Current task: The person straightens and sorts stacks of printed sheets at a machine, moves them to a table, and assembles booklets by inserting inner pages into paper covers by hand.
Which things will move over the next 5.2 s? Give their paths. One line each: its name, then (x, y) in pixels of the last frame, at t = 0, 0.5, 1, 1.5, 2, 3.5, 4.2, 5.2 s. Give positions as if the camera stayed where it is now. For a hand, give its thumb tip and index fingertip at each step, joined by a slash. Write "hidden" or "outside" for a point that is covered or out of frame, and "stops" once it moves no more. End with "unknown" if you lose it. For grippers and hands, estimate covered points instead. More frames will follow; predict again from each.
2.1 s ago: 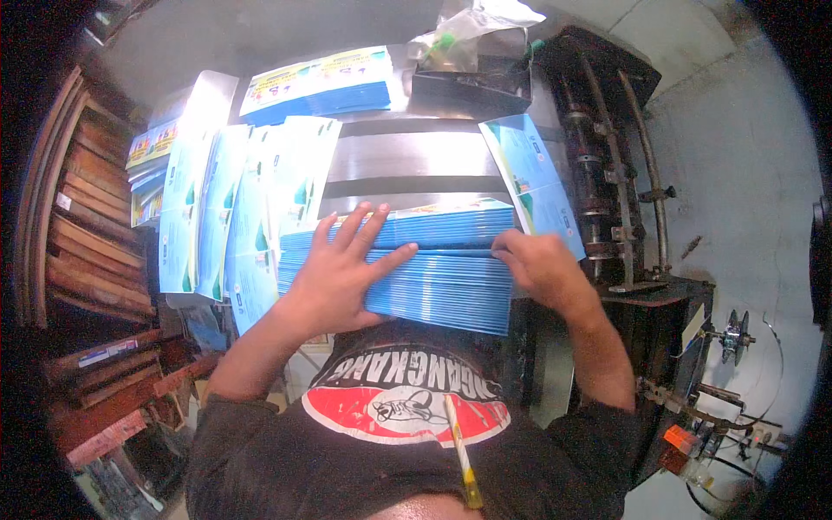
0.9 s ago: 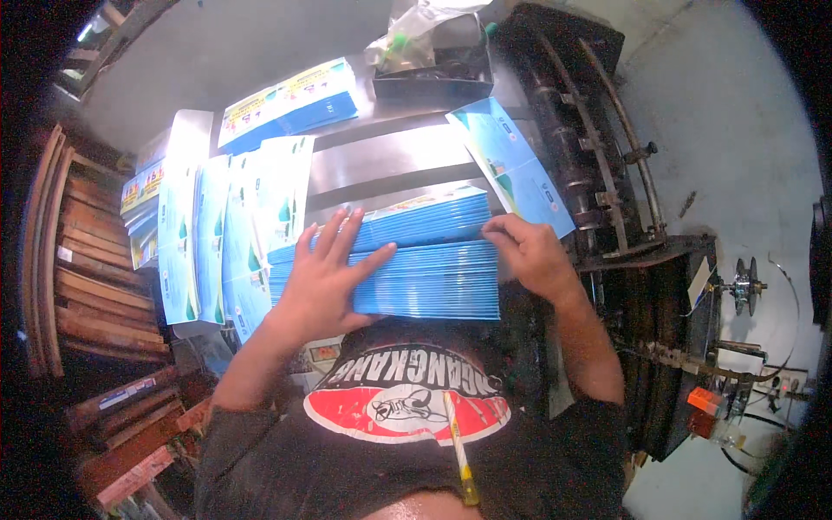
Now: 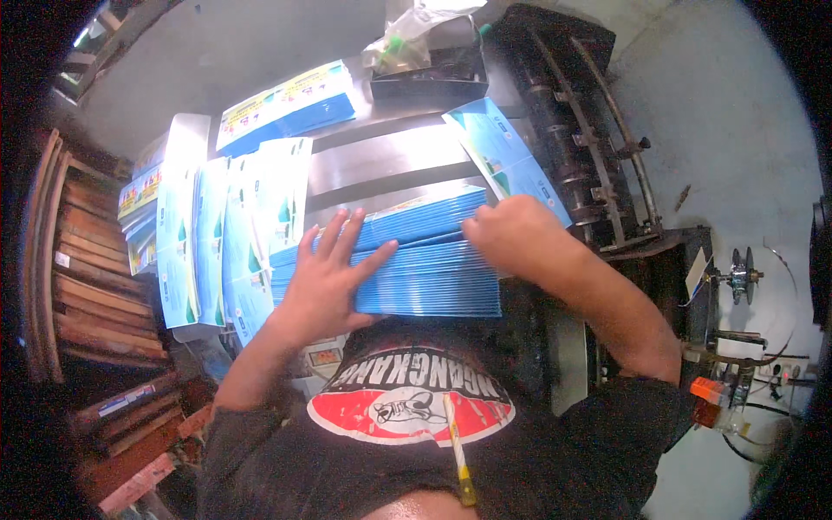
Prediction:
light blue booklet: hidden hidden hidden hidden hidden (495, 186) (485, 171) (485, 171)
left hand: (373, 314)/(394, 245) (374, 313)/(396, 238) (375, 309)/(393, 237) (374, 312)/(394, 239) (374, 318)/(395, 247) (373, 312)/(373, 228) (374, 306)/(378, 225) unknown
right hand: (484, 246)/(489, 244) (488, 231)/(486, 225) (491, 235)/(487, 221) (472, 235)/(474, 228) (496, 225)/(498, 215) (572, 222)/(595, 207) (478, 222)/(484, 215) (479, 233)/(464, 223)

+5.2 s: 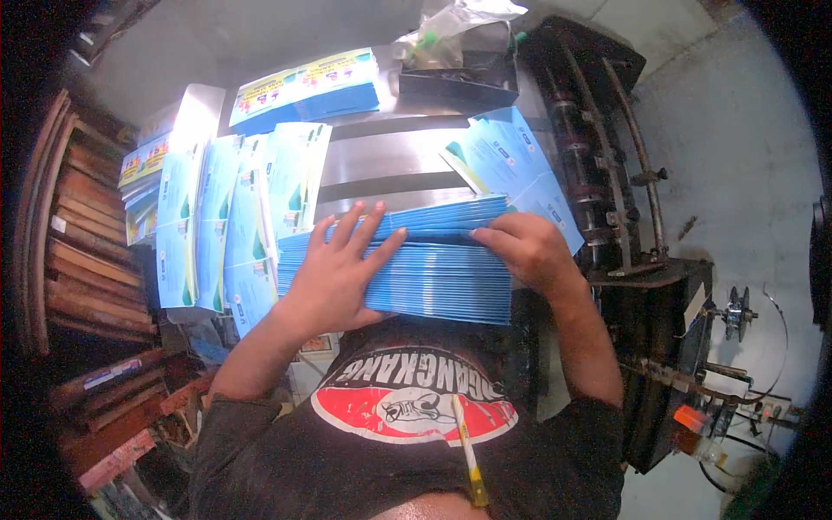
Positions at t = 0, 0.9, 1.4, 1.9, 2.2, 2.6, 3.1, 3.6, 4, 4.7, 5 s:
thick stack of blue booklets: (397, 263) (396, 265) (396, 265) (397, 264) (397, 260) (396, 260) (397, 263) (401, 263) (410, 269) (425, 263) (410, 262)
right hand: (496, 246)/(482, 234) (496, 245)/(486, 238) (492, 239)/(498, 228) (477, 233)/(486, 229) (478, 238)/(489, 229) (498, 234)/(502, 227) (504, 247)/(489, 232) (514, 253)/(505, 235) (506, 275)/(500, 249) (502, 252)/(491, 243) (488, 248)/(474, 240)

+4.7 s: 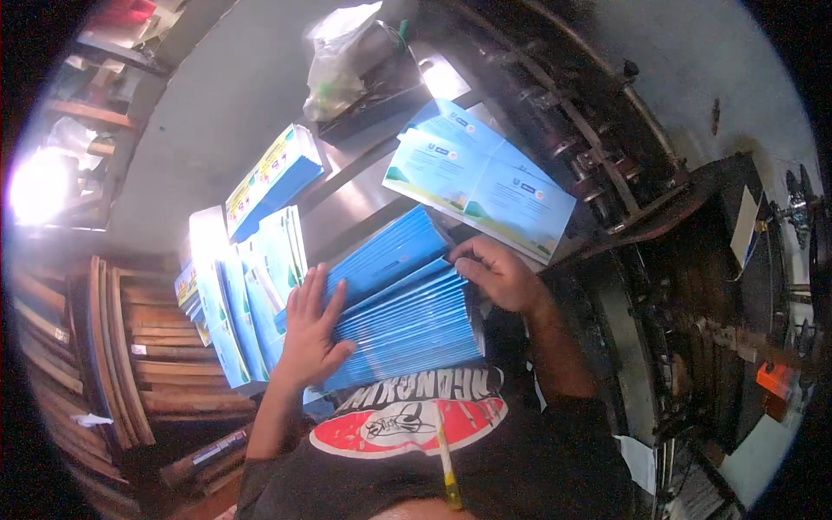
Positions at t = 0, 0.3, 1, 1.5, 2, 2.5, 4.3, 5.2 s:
thick stack of blue booklets: (383, 305) (377, 307) (375, 311) (374, 310) (374, 309) (369, 312) (385, 328) (366, 333)
light blue booklet: (397, 285) (395, 283) (395, 283) (397, 284) (398, 277) (399, 265) (428, 218) (428, 218)
left hand: (364, 349)/(344, 283) (361, 328)/(350, 280) (356, 315)/(353, 278) unknown
right hand: (459, 265)/(453, 257) (447, 265)/(442, 258) (434, 264)/(425, 266) (434, 277)/(423, 274) (432, 264)/(439, 238) (463, 228)/(472, 205) unknown

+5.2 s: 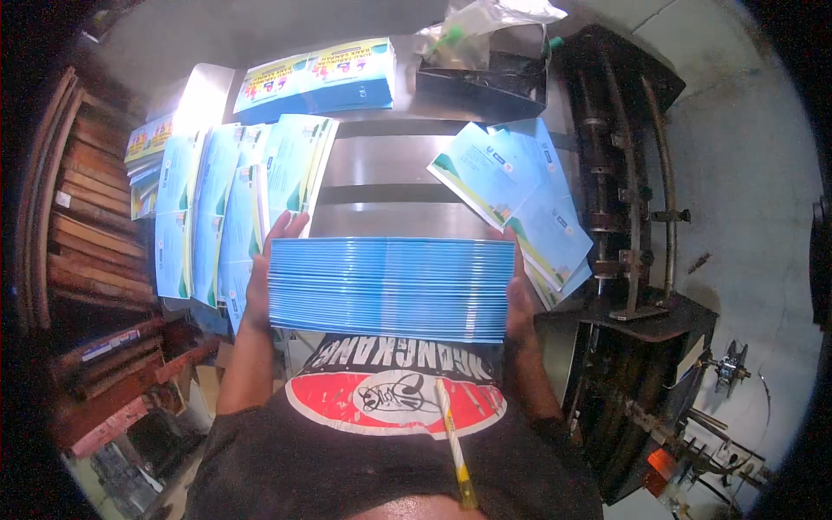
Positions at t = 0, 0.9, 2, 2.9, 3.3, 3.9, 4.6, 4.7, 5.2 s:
thick stack of blue booklets: (389, 286) (388, 280) (386, 290) (385, 301) (386, 268) (375, 258) (417, 236) (435, 252) (469, 439)
thin bunch of light blue booklets: hidden (396, 217) (529, 176) stops
left hand: (240, 249)/(289, 214) (283, 276)/(293, 217) (265, 259)/(302, 261) (282, 354)/(282, 256) (283, 296)/(282, 260) (287, 281)/(283, 252) (344, 271)/(335, 251) (361, 284)/(354, 263) (470, 420)/(468, 401)
right hand: (514, 282)/(505, 229) (494, 284)/(498, 270) (538, 207)/(572, 181) (480, 369)/(515, 262) (467, 318)/(499, 250) (451, 300)/(489, 232) (487, 277)/(517, 228) (496, 308)/(529, 266) (469, 463)/(470, 457)

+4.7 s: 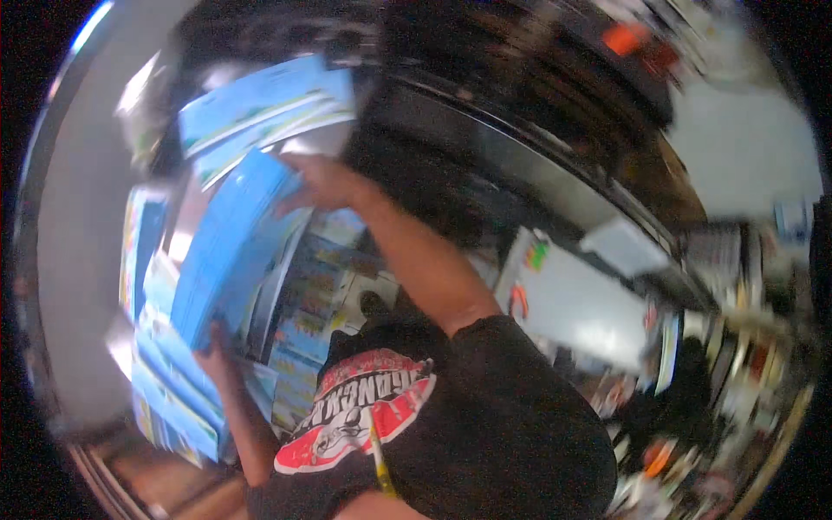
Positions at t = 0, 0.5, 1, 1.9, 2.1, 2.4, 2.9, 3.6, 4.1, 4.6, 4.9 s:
thick stack of blue booklets: (237, 247) (534, 356) (574, 352) (560, 352) stops
bundle of light blue printed sheets: (136, 393) (136, 393) (136, 393) (136, 393) (136, 393) (136, 393) (184, 403) (157, 415) hidden hidden hidden
bundle of light blue printed sheets: (133, 305) (133, 305) (133, 305) (133, 305) (133, 305) (133, 305) (133, 305) (181, 340) hidden hidden hidden
left hand: (215, 322)/(210, 316) (495, 337)/(478, 321) (547, 333)/(526, 326) (717, 374)/(708, 315) (738, 446)/(731, 310) (137, 422)/(124, 413) (210, 408)/(186, 405) (160, 416)/(142, 411) (302, 442)/(317, 420) (391, 399)/(385, 396) (393, 383)/(389, 381)
right hand: (283, 218)/(272, 163) (577, 377)/(578, 367) (602, 362)/(605, 359) (583, 329)/(600, 311) (601, 317)/(620, 304) (611, 304)/(638, 297) (242, 341)/(217, 307) (191, 342)/(183, 320) (451, 392)/(458, 391) (504, 298)/(509, 296) (502, 293)/(508, 288)

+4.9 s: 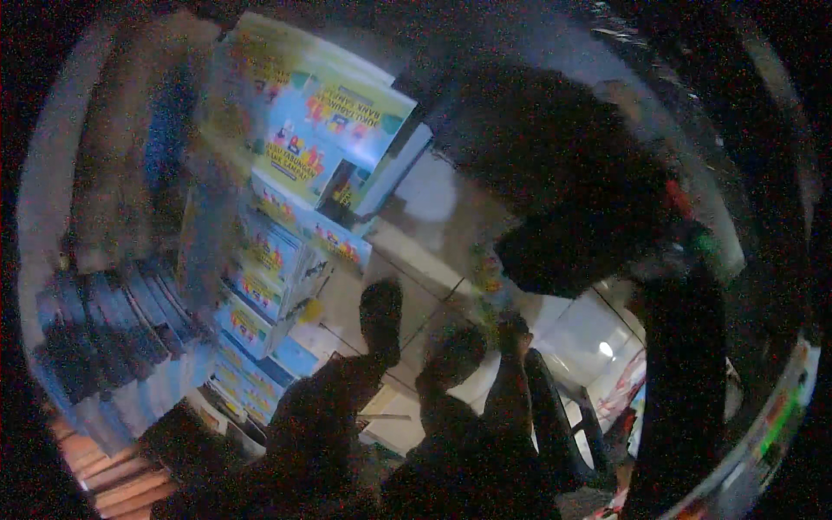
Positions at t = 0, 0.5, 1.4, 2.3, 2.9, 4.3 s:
booklet with blue and yellow cover: (490, 286) outside hidden hidden hidden hidden
left hand: (374, 393)/(366, 381) (320, 459)/(319, 430) (700, 446)/(716, 398) outside/(666, 487) (632, 467)/(639, 456) unknown
right hand: (592, 255)/(601, 246) (286, 474)/(298, 439) (679, 472)/(668, 455) outside/(687, 492) (700, 451)/(729, 389) unknown

